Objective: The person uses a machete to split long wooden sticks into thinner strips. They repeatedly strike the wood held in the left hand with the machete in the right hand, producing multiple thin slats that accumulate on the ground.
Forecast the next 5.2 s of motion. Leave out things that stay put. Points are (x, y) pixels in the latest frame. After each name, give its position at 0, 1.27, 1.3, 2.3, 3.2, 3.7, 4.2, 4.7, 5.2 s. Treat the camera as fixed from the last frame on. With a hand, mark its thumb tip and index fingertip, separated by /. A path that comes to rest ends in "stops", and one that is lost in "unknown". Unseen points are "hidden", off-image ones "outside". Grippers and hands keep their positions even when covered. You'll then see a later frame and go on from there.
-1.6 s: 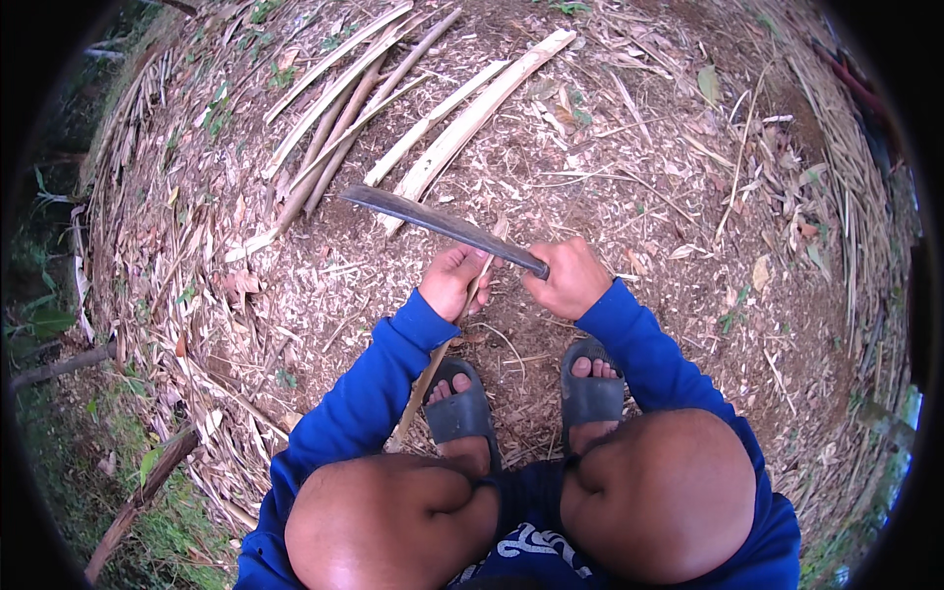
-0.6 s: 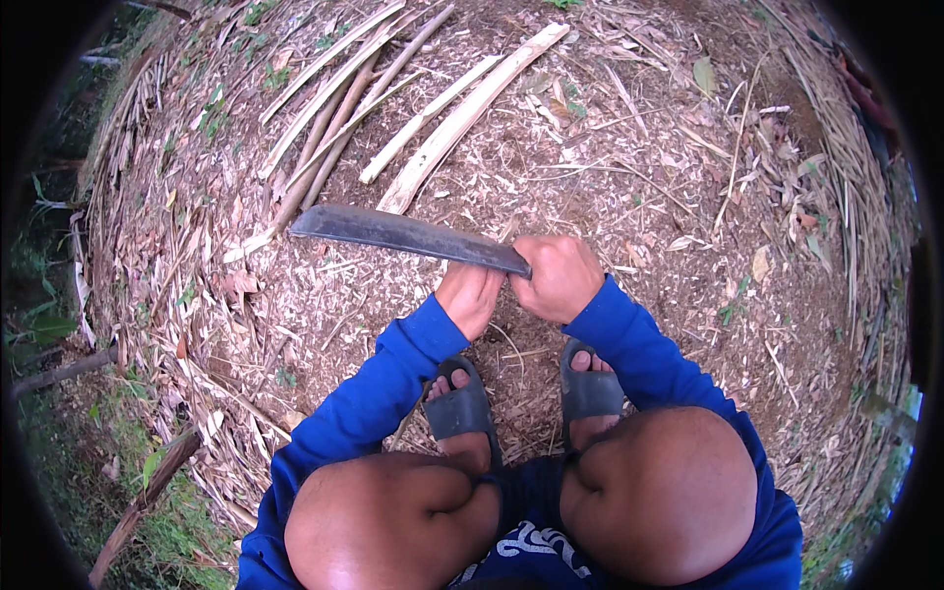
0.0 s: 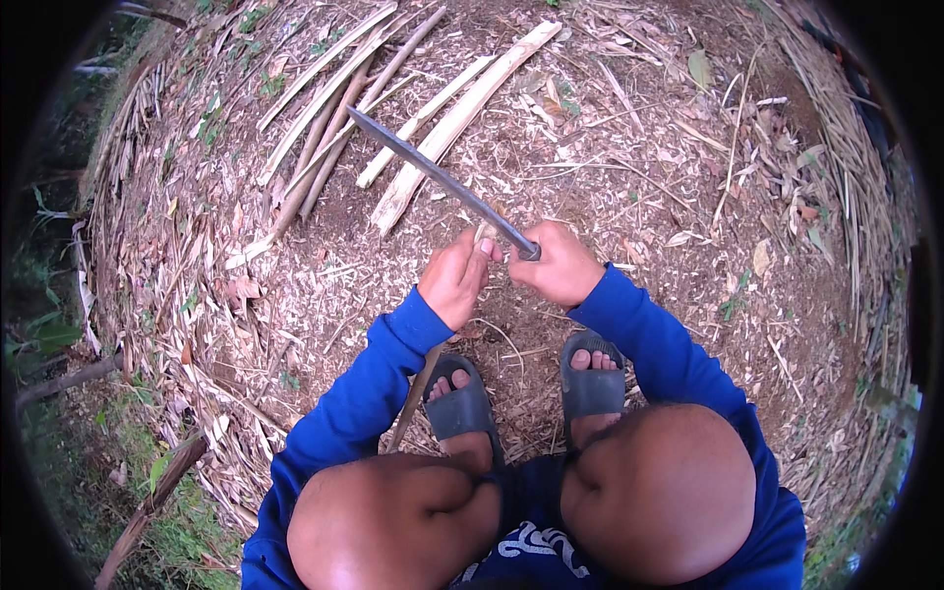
machete with orange handle: (460, 190) (424, 239) (426, 237) (432, 250) (486, 195) (442, 240) (469, 245) (509, 216) (501, 205)
long thin flat wooden slat: (423, 376) (419, 383) (422, 382) (421, 368) (480, 282) (488, 273) (404, 415) (403, 345) (395, 193)
left hand: (488, 243)/(489, 255) (491, 251)/(492, 258) (491, 252)/(492, 261) (483, 275)/(488, 282) (499, 267)/(504, 288) (495, 269)/(495, 276) (470, 259)/(469, 266) (443, 258)/(445, 268) (390, 203)/(394, 209)
right hand: (511, 269)/(517, 272) (515, 260)/(525, 256) (515, 261)/(525, 255) (513, 281)/(519, 279) (518, 276)/(529, 279) (512, 279)/(521, 281) (533, 273)/(540, 269) (542, 267)/(554, 254) (519, 258)/(533, 254)

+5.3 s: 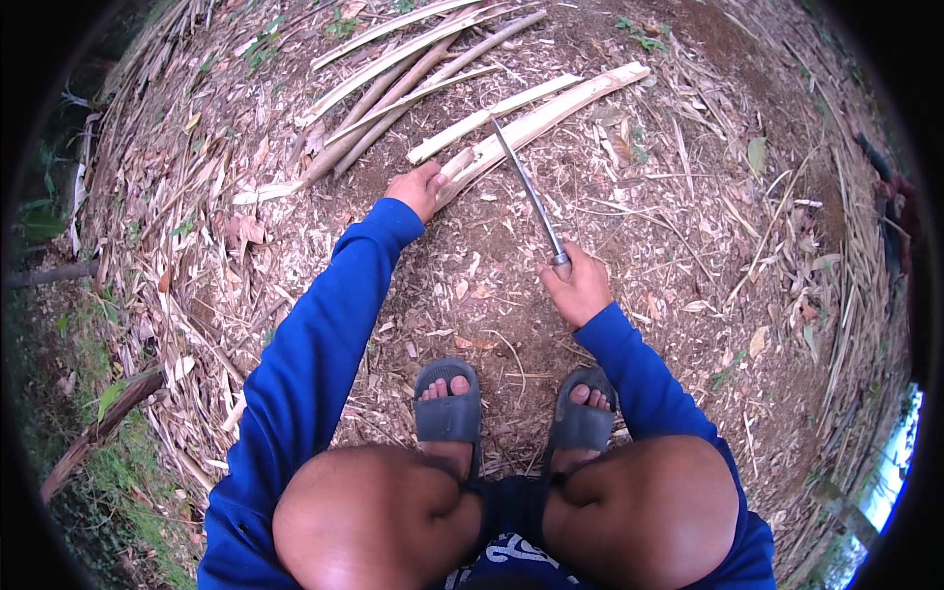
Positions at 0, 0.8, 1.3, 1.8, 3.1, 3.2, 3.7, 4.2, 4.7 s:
machete with orange handle: (538, 206) (494, 164) (498, 158) (498, 162) (492, 172) (499, 170) (504, 165) (514, 185) (534, 171)
long thin flat wooden slat: (450, 168) (326, 260) (323, 232) (284, 269) (230, 350) (260, 285) (231, 338) stops
left hand: (444, 180)/(438, 183) (453, 181)/(445, 180) (454, 171)/(447, 169) (460, 173)/(446, 171) (458, 175)/(451, 173) (454, 173)/(450, 169) (465, 172)/(450, 174) stops
right hand: (546, 268)/(559, 263) (518, 219)/(526, 212) (519, 209)/(529, 206) (515, 212)/(529, 203) (536, 225)/(543, 212) (543, 220)/(549, 207) (525, 222)/(533, 213) (539, 242)/(545, 232) (568, 220)/(568, 203)

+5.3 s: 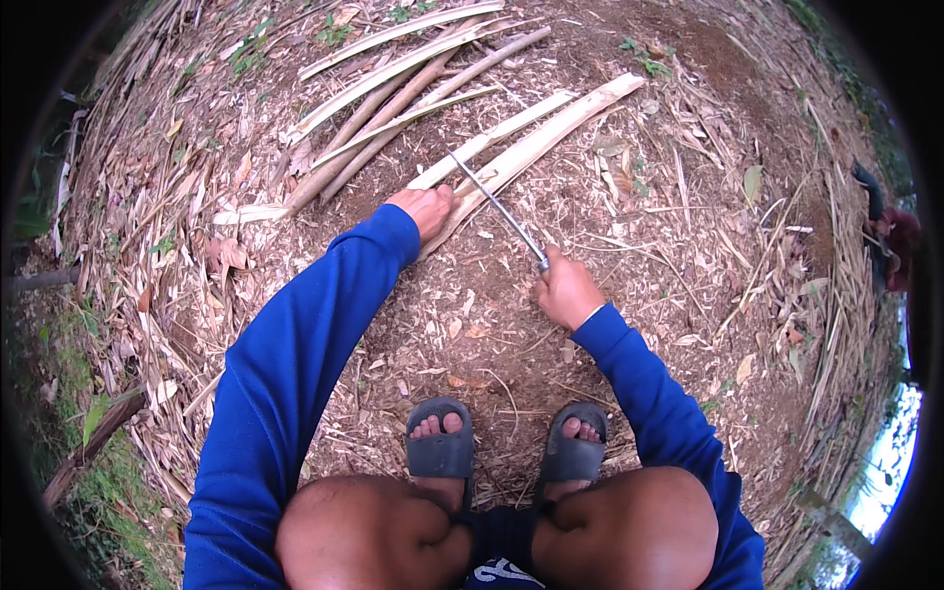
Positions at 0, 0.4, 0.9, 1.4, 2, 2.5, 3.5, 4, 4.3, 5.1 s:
machete with orange handle: (507, 217) (512, 213) (522, 222) (510, 239) (563, 192) (527, 252) (526, 222) (395, 178) (404, 169) (444, 321)
long thin flat wooden slat: (214, 383) (462, 185) (224, 346) (214, 370) (462, 197) (280, 329) (262, 361) (218, 349) (210, 327) (411, 492)
left hand: (455, 202)/(436, 201) (456, 197)/(433, 198) (462, 206)/(439, 206) (459, 206)/(438, 205) (459, 207)/(439, 206) (447, 228)/(429, 216) (315, 323)/(309, 308) (460, 348)/(466, 310) (405, 404)/(343, 377) (368, 562)/(351, 571)
right hand: (543, 281)/(547, 267) (531, 281)/(536, 266) (530, 303)/(536, 287) (540, 298)/(545, 289) (543, 289)/(551, 275) (542, 317)/(545, 312) (550, 301)/(563, 268) (480, 273)/(441, 231) (491, 268)/(453, 235) (535, 405)/(547, 377)

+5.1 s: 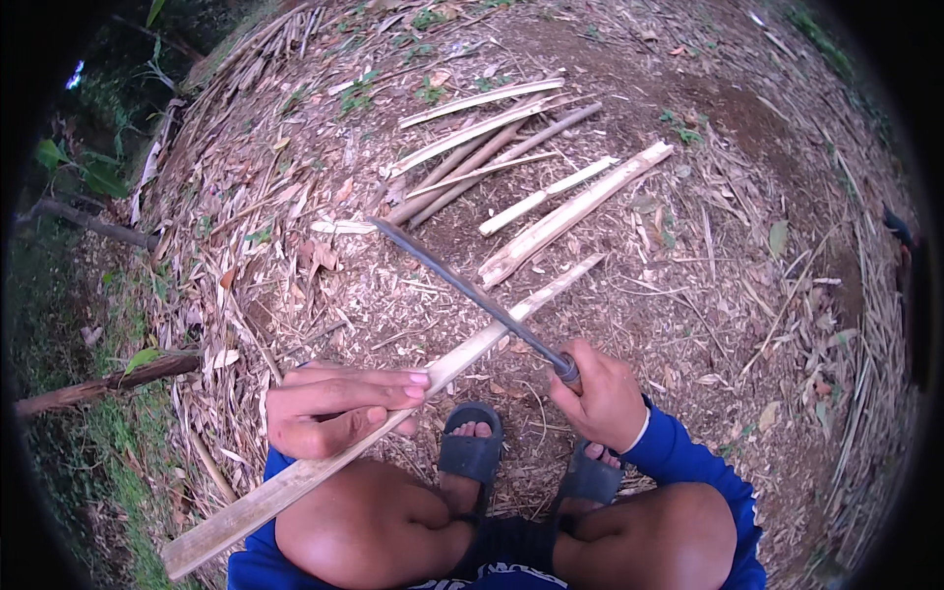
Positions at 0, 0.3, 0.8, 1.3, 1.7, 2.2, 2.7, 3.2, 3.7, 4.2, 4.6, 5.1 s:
machete with orange handle: (487, 304) (503, 304) (486, 322) (493, 306) (536, 287) (499, 336) (589, 316) (597, 322) (466, 380) (499, 336) (496, 337) (483, 342)
long thin flat wooden slat: (443, 370) (474, 372) (493, 364) (493, 350) (484, 346) (504, 360) (494, 339) (478, 318) (506, 393) (516, 399) (512, 385) (496, 379)
left hand: (389, 434)/(375, 429) (389, 432)/(381, 435) (387, 435)/(392, 441) (393, 451)/(405, 410) (368, 441)/(391, 409) (360, 487)/(345, 484) (323, 459)/(277, 420) (293, 413)/(253, 379) (381, 523)/(397, 514) (422, 550)/(409, 528) (408, 516)/(398, 496) (361, 468)/(359, 447)
right hand: (548, 382)/(561, 359) (551, 388)/(564, 360) (564, 377)/(577, 360) (557, 374)/(575, 353) (586, 348)/(598, 332) (572, 395)/(584, 374) (611, 365)/(622, 362) (620, 372)/(631, 368) (561, 416)/(571, 389) (563, 409)/(575, 386) (568, 394)/(581, 374) (569, 391)/(581, 371)

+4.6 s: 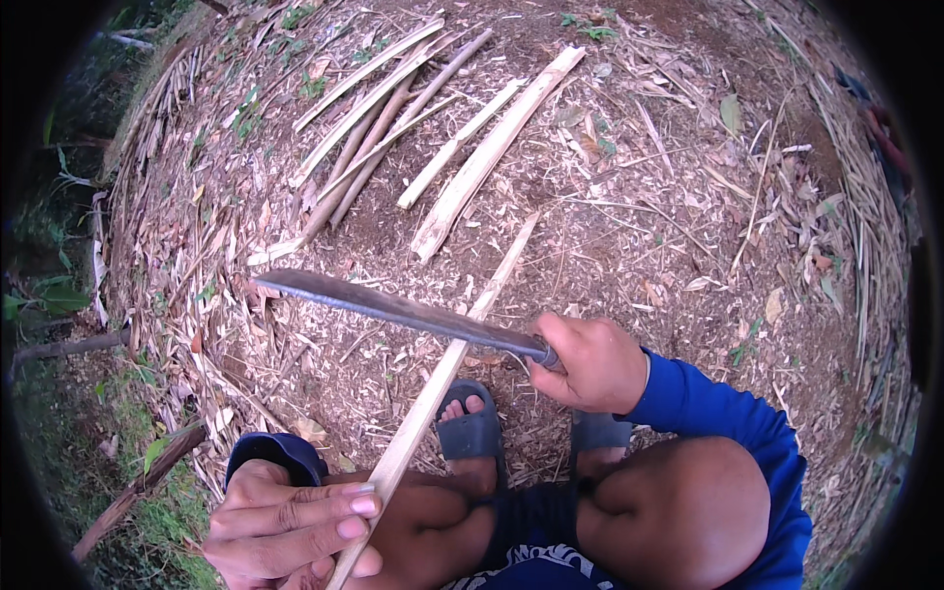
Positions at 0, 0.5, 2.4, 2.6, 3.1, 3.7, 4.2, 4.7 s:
machete with orange handle: (435, 320) (423, 330) (567, 231) (547, 213) (298, 234) (220, 425) (227, 435) (285, 491)
long thin flat wooden slat: (434, 391) (418, 387) (261, 345) (197, 361) (172, 451) (170, 451) (176, 481) (229, 503)
left hand: (358, 559)/(342, 543) (301, 524)/(294, 504) (193, 448)/(181, 412) (118, 460)/(109, 443) (157, 541)/(135, 494) (160, 566)/(155, 499) outside/(162, 543) outside/(228, 585)
right hand: (536, 356)/(543, 329) (535, 352)/(543, 326) (596, 280)/(607, 280) (584, 264)/(595, 260) (361, 255)/(372, 240) (275, 409)/(265, 390) (279, 417)/(269, 398) (326, 448)/(308, 431)

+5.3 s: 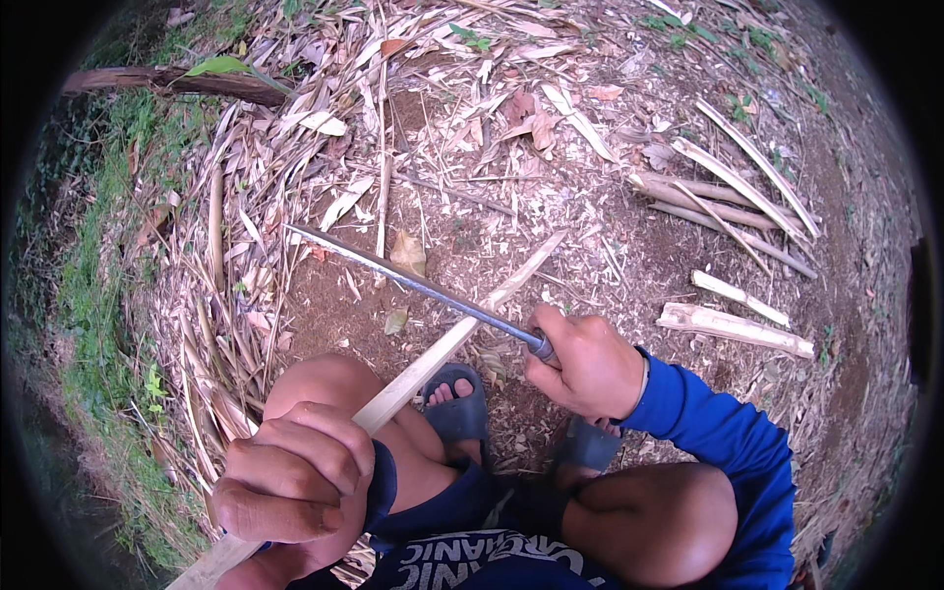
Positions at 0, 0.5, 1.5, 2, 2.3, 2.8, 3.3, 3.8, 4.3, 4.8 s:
machete with orange handle: (443, 296) (430, 332) (517, 272) (567, 277) (578, 276) (581, 270) (486, 306) (474, 300) (461, 300) (506, 270)
long thin flat wooden slat: (401, 389) (409, 384) (390, 328) (441, 318) (429, 309) (414, 303) (454, 339) (473, 363) (469, 381) (462, 360)
left hand: outside/(320, 537) outside/(308, 534) (128, 535)/(233, 453) (164, 573)/(255, 489) (151, 550)/(233, 469) (133, 522)/(211, 449) outside/(331, 550) outside/(390, 575) outside/(400, 574) outside/(375, 563)
right hand: (531, 369)/(539, 341) (542, 359)/(552, 332) (587, 319)/(600, 307) (599, 331)/(609, 319) (606, 322)/(615, 314) (611, 320)/(621, 316) (562, 373)/(576, 348) (547, 381)/(561, 352) (545, 359)/(557, 336) (560, 336)/(571, 312)

